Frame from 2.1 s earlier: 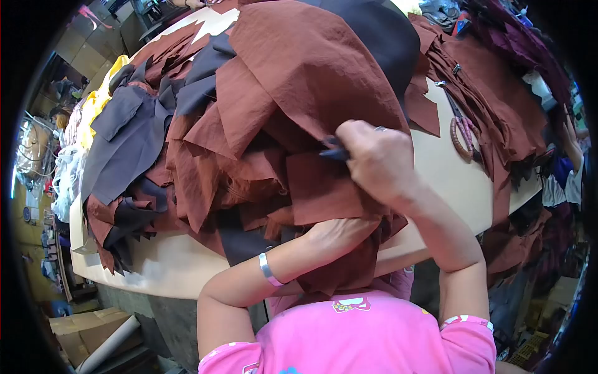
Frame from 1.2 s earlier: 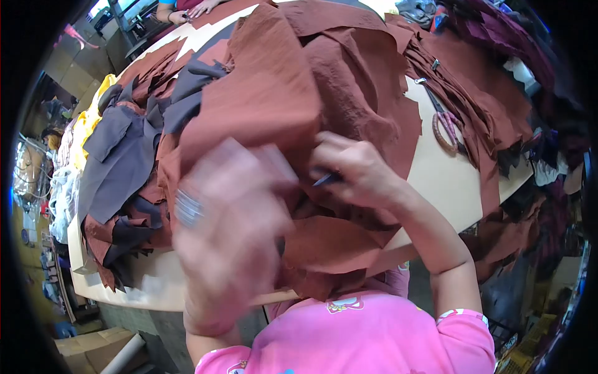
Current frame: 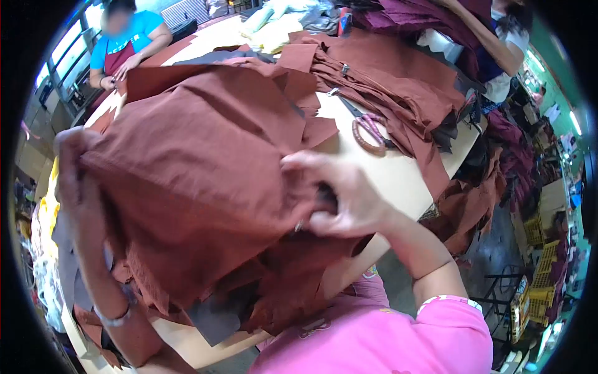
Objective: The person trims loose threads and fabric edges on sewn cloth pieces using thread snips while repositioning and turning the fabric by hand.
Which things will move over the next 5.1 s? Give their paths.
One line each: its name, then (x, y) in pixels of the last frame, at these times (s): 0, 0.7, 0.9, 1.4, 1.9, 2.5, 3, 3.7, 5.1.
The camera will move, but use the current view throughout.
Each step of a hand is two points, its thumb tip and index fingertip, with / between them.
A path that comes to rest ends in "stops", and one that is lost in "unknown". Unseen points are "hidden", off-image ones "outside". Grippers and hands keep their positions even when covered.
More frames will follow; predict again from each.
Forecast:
small thread snips: (325, 198) (409, 90) (418, 77) (387, 89) (202, 173) (289, 114) (281, 142) (285, 231) (235, 303)
rust-brown sewn cloth piece: (206, 168) (452, 40) (402, 46) (383, 53) (377, 65) stops
brown sewn cloth piece with dark gray lining: hidden (232, 136) (232, 136) (232, 136) (186, 167) (196, 167) (179, 192) (206, 225) (224, 211)
left hand: (87, 168)/(84, 138) (295, 33)/(303, 19) (298, 33)/(307, 18) (198, 235)/(196, 209) (194, 234)/(192, 217) (148, 228)/(106, 218) (107, 253)/(114, 246) (218, 335)/(205, 325) (218, 253)/(206, 241)
right hand: (315, 204)/(293, 163) (506, 41)/(500, 16) (431, 79)/(417, 65) (379, 90)/(376, 79) (203, 179)/(195, 166) (273, 120)/(266, 117) (251, 133)/(252, 114) (257, 228)/(230, 217) (231, 290)/(215, 278)

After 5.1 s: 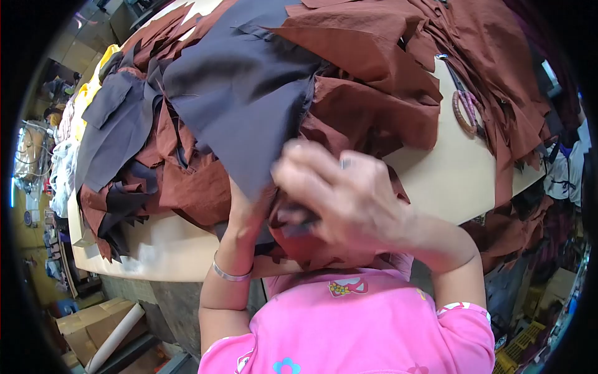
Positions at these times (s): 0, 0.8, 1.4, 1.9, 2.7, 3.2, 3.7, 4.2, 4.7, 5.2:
small thread snips: (297, 221) (327, 122) (345, 163) (357, 156) (341, 176) (339, 181) (340, 178) (362, 181) (326, 213) (326, 219)
brown sewn cloth piece with dark gray lining: (304, 117) (307, 128) (316, 130) (317, 130) (316, 130) (319, 130) (318, 131) (317, 130) (320, 132) (320, 134)
left hand: (288, 156)/(278, 137) (320, 188)/(305, 145) (319, 178)/(309, 146) (323, 182)/(321, 151) (323, 181)/(324, 151) (324, 187)/(324, 151) (330, 189)/(326, 153) (329, 190)/(315, 160) (311, 181)/(305, 168) (314, 220)/(313, 190)
right hand: (295, 203)/(287, 180) (316, 124)/(320, 106) (327, 173)/(327, 148) (358, 165)/(348, 135) (364, 190)/(350, 161) (362, 194)/(348, 163) (360, 190)/(348, 161) (356, 192)/(353, 155) (334, 185)/(332, 182) (333, 191)/(336, 188)

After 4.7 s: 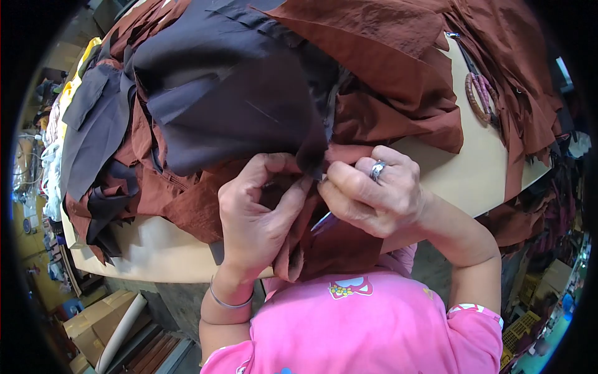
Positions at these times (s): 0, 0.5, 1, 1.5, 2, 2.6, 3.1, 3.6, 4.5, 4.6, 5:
small thread snips: (324, 222) (325, 229) (323, 231) (322, 213) (357, 129) (347, 177) (335, 172) (331, 171) (331, 173) (330, 173) (346, 163)
brown sewn cloth piece with dark gray lining: (316, 122) (316, 124) (315, 124) (313, 115) (301, 121) (314, 119) (313, 119) (316, 121) stops
left hand: (305, 182)/(298, 166) (310, 225)/(308, 191) (294, 212)/(291, 189) (286, 177)/(297, 164) (308, 178)/(312, 164) (321, 188)/(319, 141) (316, 183)/(318, 142) (326, 189)/(324, 146) (330, 192)/(329, 148) (330, 192)/(329, 148) (328, 188)/(318, 153)
right hand: (334, 186)/(332, 183) (333, 194)/(337, 191) (338, 199)/(336, 194) (316, 186)/(296, 158) (332, 139)/(312, 116) (354, 197)/(337, 150) (361, 191)/(351, 151) (365, 184)/(350, 153) (364, 190)/(354, 159) (364, 190)/(355, 161) (353, 182)/(353, 146)

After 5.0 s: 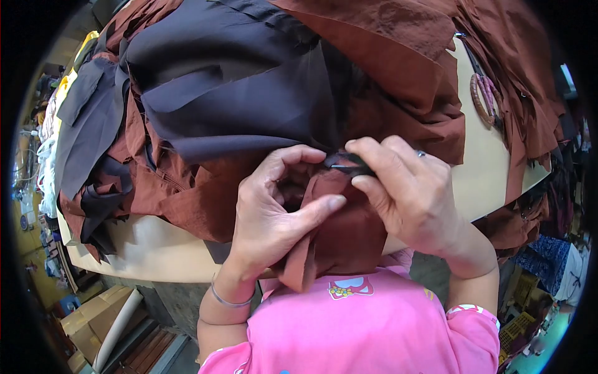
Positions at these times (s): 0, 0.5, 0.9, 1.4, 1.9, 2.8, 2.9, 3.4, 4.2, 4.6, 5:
small thread snips: (351, 165) (349, 184) (330, 200) (385, 217) (482, 203) (419, 164) (436, 174) (396, 222) (387, 178) (352, 182) (347, 177)
brown sewn cloth piece with dark gray lining: (321, 122) (318, 121) (316, 121) (292, 96) (313, 21) (300, 100) (302, 101) (293, 103) (296, 102) (291, 100) (288, 101)
left hand: (331, 191)/(322, 153) (301, 183)/(294, 165) (294, 203)/(289, 185) (61, 145)/(78, 116) (313, 114)/(361, 88) (309, 213)/(289, 198) (301, 211)/(281, 209) (305, 212)/(342, 164) (323, 196)/(343, 154) (324, 201)/(346, 147) (326, 206)/(348, 149)
right hand: (358, 184)/(359, 147) (338, 191)/(341, 164) (340, 190)/(335, 169) (368, 198)/(378, 187) (453, 185)/(465, 175) (427, 162)/(403, 130) (441, 168)/(417, 137) (359, 213)/(368, 162) (373, 186)/(370, 144) (373, 195)/(367, 159) (373, 189)/(365, 157)

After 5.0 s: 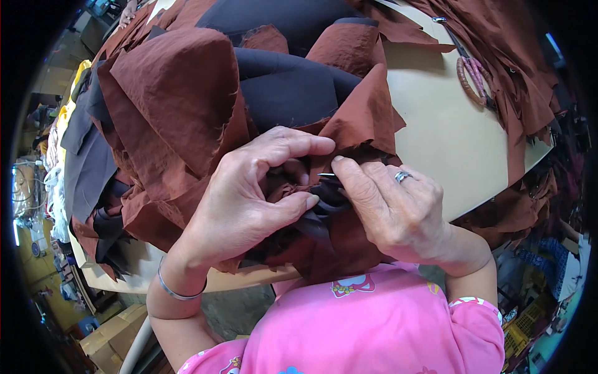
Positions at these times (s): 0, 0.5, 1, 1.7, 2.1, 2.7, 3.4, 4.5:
small thread snips: (332, 178) (324, 182) (321, 185) (413, 166) hidden hidden (284, 237) (565, 262)
brown sewn cloth piece with dark gray lining: (266, 114) (266, 116) (266, 118) (232, 132) (272, 209) (335, 164) (249, 104) (279, 164)
right hand: (360, 186)/(345, 156) (360, 194)/(341, 164) (354, 197)/(340, 166) (364, 197)/(358, 149) (452, 275)/(444, 237) (496, 105)/(482, 79) (274, 223)/(218, 173) (526, 286)/(502, 233)

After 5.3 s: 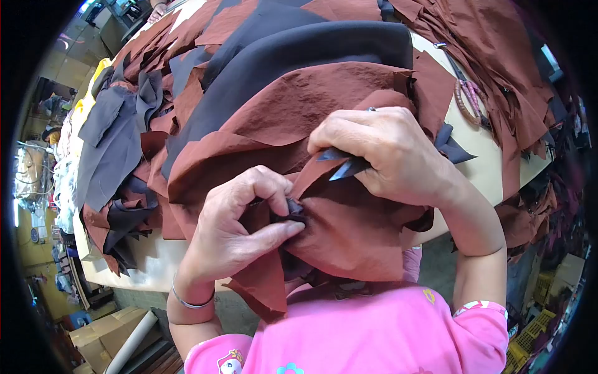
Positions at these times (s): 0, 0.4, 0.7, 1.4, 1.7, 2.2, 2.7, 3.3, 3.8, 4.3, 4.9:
small thread snips: (344, 163) (353, 208) (334, 259) (331, 245) (352, 200) (381, 220) (352, 201) (332, 190) (332, 193) (326, 196) (327, 198)
left hand: (295, 227)/(280, 213) (278, 207)/(283, 186) (277, 209)/(298, 189) (289, 196)/(301, 174) (293, 221)/(301, 180) (311, 216)/(316, 164) (301, 207)/(315, 159) (315, 213)/(322, 160) (315, 215)/(324, 162) (317, 217)/(328, 164) (315, 213)/(331, 166)
right hand: (336, 159)/(325, 148) (337, 180)/(302, 160) (349, 240)/(326, 226) (333, 226)/(312, 205) (342, 200)/(337, 161) (346, 208)/(344, 186) (351, 221)/(334, 175) (355, 204)/(344, 173) (354, 205)/(342, 174) (348, 212)/(338, 179) (350, 212)/(342, 182)

